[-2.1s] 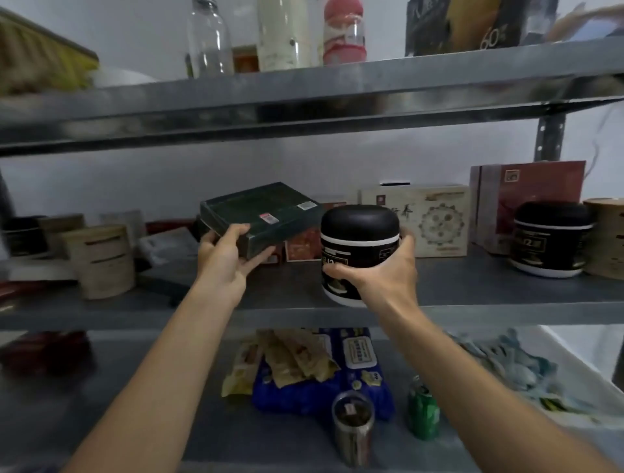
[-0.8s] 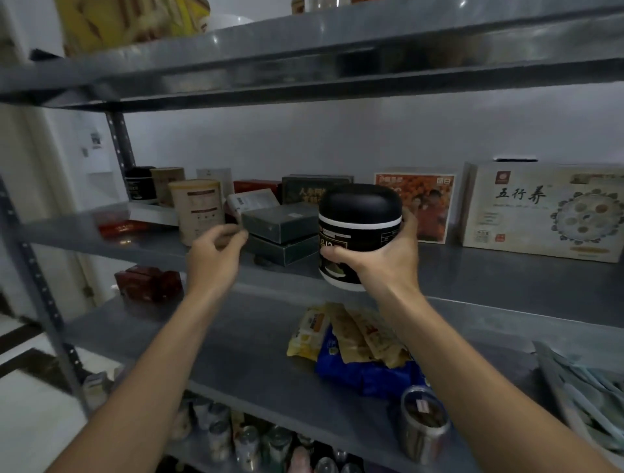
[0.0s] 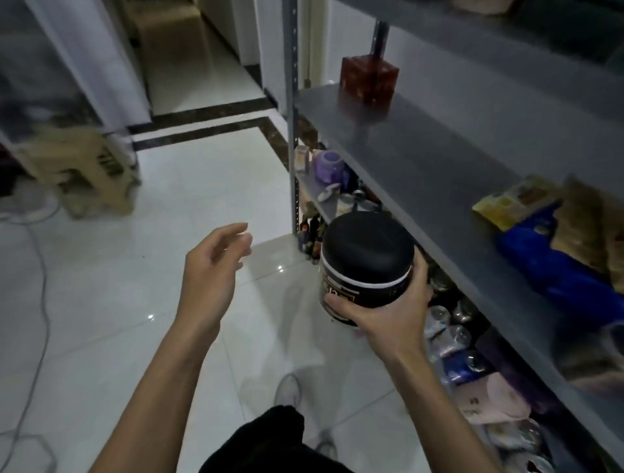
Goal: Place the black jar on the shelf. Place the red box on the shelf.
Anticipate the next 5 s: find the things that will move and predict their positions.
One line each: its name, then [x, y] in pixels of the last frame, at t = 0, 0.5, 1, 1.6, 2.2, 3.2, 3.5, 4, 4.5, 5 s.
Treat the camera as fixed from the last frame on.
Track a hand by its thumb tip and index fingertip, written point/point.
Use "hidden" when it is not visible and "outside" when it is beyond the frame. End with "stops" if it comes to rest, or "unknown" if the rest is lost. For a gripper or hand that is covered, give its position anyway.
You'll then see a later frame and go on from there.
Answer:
black jar with white bands: [367, 265] [306, 231] [265, 144] [242, 78] [248, 46] outside outside outside outside outside
left hand: [243, 236]/[251, 225] [221, 204]/[225, 198] [197, 138]/[202, 135] [184, 94]/[188, 92] [235, 57]/[241, 54] outside outside outside outside outside
right hand: [328, 305]/[390, 240] [281, 265]/[329, 215] [246, 172]/[289, 141] [229, 97]/[260, 76] [238, 67]/[271, 53] outside outside outside outside outside

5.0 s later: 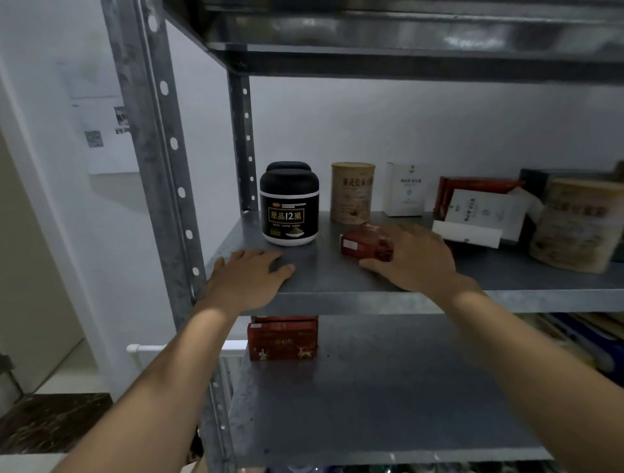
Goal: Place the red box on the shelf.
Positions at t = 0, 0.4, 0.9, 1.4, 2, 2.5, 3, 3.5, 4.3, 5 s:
red box with gold deer: [380, 246] [373, 247] [368, 212] [355, 231] [374, 233] [384, 240] [410, 251] [455, 251] outside outside
left hand: [292, 262]/[282, 247] [295, 263]/[287, 239] [385, 277]/[357, 199] [342, 227]/[325, 198] [344, 228]/[318, 189] [353, 234]/[331, 200] [373, 237]/[359, 213] [410, 239]/[395, 218] [573, 346]/[545, 302] outside
right hand: [359, 257]/[378, 225] [356, 245]/[368, 231] [362, 179]/[363, 196] [378, 216]/[400, 201] [389, 226]/[404, 204] [403, 230]/[427, 205] [425, 246]/[445, 224] [467, 251]/[489, 224] outside unknown

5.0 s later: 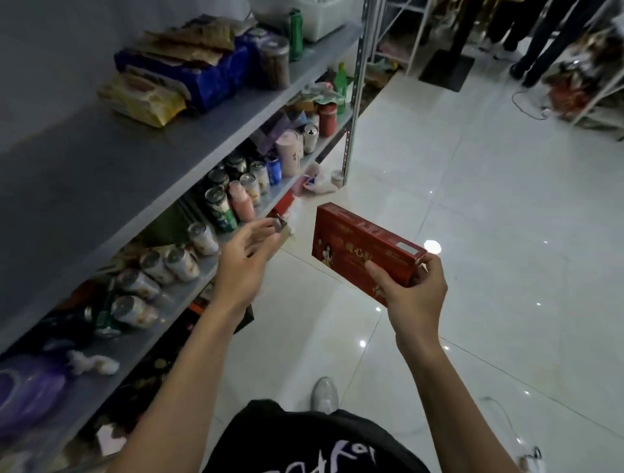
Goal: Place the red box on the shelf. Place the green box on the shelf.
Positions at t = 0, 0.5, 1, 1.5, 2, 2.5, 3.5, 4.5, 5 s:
red box with gold deer: [366, 254] [367, 162] [372, 83] outside outside outside outside stops
left hand: [279, 233]/[278, 219] [288, 200]/[288, 190] [315, 89]/[314, 81] [302, 10]/outside outside outside outside outside outside
right hand: [368, 261]/[401, 247] [368, 169]/[390, 161] [373, 93]/[392, 86] outside outside outside outside outside outside

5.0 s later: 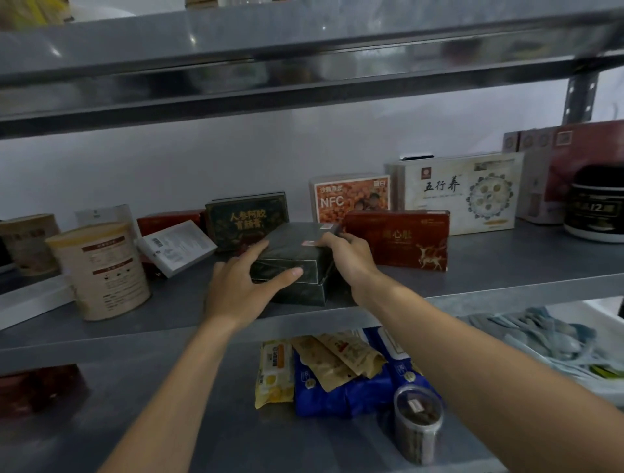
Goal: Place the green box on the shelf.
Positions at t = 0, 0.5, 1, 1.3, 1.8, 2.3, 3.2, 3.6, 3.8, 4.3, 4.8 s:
green box with gold lettering: [295, 250] [347, 248] [339, 247] [338, 246] [338, 247] [337, 245] [358, 208] [374, 208] [380, 207] [363, 200] [268, 214]
green box with gold lettering: [297, 291] [346, 285] [328, 281] stops
red box with gold deer: [304, 246] [304, 246] [304, 246] [283, 239] [276, 245] [269, 247] [270, 236] [310, 248] [319, 249] [335, 253] [335, 253]
left hand: [297, 266]/[268, 238] [340, 265]/[317, 232] [270, 235]/[266, 230] [280, 253]/[272, 230] [270, 268]/[260, 241] [268, 267]/[246, 241] [270, 259]/[243, 224] [311, 266]/[290, 234] [325, 264]/[304, 237] [312, 247]/[294, 204] [280, 250]/[268, 202]
right hand: [319, 242]/[320, 241] [368, 234]/[366, 236] [357, 228]/[373, 222] [357, 230]/[369, 222] [358, 231]/[367, 225] [356, 234]/[377, 221] [373, 197]/[385, 181] [384, 200]/[396, 175] [393, 198]/[404, 175] [376, 188]/[388, 168] [287, 187]/[299, 190]

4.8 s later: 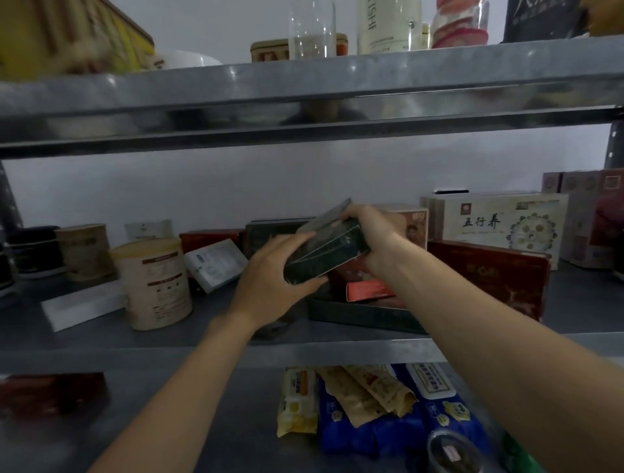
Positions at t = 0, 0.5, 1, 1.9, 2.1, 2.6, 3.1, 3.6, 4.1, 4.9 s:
green box with gold lettering: [325, 244] [271, 240] [267, 248] [266, 247] [268, 257] [268, 264] [271, 263] [282, 257] [281, 252] [287, 251]
green box with gold lettering: [363, 312] [363, 312] [363, 312] [363, 312] [363, 312] [363, 312] [369, 311] [392, 309] [394, 309] [400, 307]
left hand: [325, 277]/[317, 230] [251, 251]/[243, 233] [245, 254]/[234, 234] [246, 256]/[237, 233] [241, 248]/[239, 235] [251, 258]/[229, 225] [256, 258]/[237, 227] [263, 254]/[250, 231] [272, 260]/[256, 225] [273, 257]/[259, 223]
right hand: [335, 217]/[344, 219] [302, 259]/[312, 236] [300, 264]/[311, 235] [311, 243]/[315, 227] [307, 267]/[320, 240] [343, 278]/[343, 266] [323, 309]/[316, 275] [346, 308]/[336, 276] [348, 308]/[338, 276] [356, 308]/[343, 276]

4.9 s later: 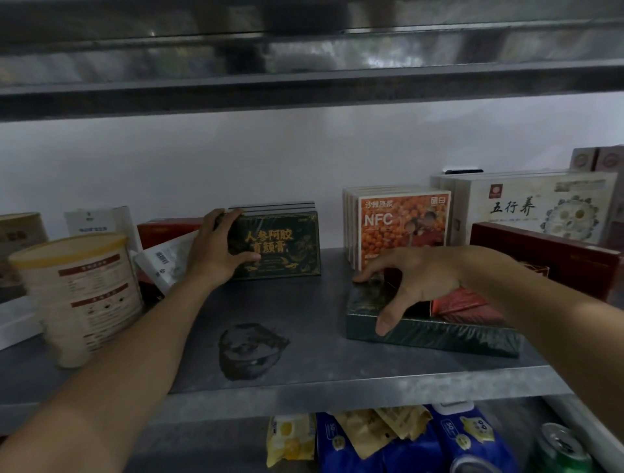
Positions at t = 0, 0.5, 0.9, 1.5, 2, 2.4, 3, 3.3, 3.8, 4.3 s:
green box with gold lettering: [432, 324] [430, 325] [430, 325] [415, 326] [349, 343] [321, 355] [317, 301] [315, 277] [287, 264] [278, 257]
red box with gold deer: [462, 300] [462, 300] [462, 300] [477, 283] [440, 278] [448, 289] [460, 285] stops
left hand: [258, 253]/[239, 210] [264, 238]/[245, 200] [372, 320]/[363, 263] [375, 347]/[375, 286] [302, 376]/[312, 303] [270, 393]/[284, 313] [272, 287]/[271, 284] [233, 281]/[234, 274] [252, 319]/[233, 295] [252, 320]/[230, 297]
right hand: [374, 327]/[350, 280] [363, 301]/[351, 256] [381, 295]/[374, 254] [395, 291]/[391, 258] [390, 279]/[385, 263] [395, 280]/[384, 276] [356, 332]/[361, 276] [347, 284]/[369, 245] [315, 264]/[331, 234] [302, 279]/[326, 246]

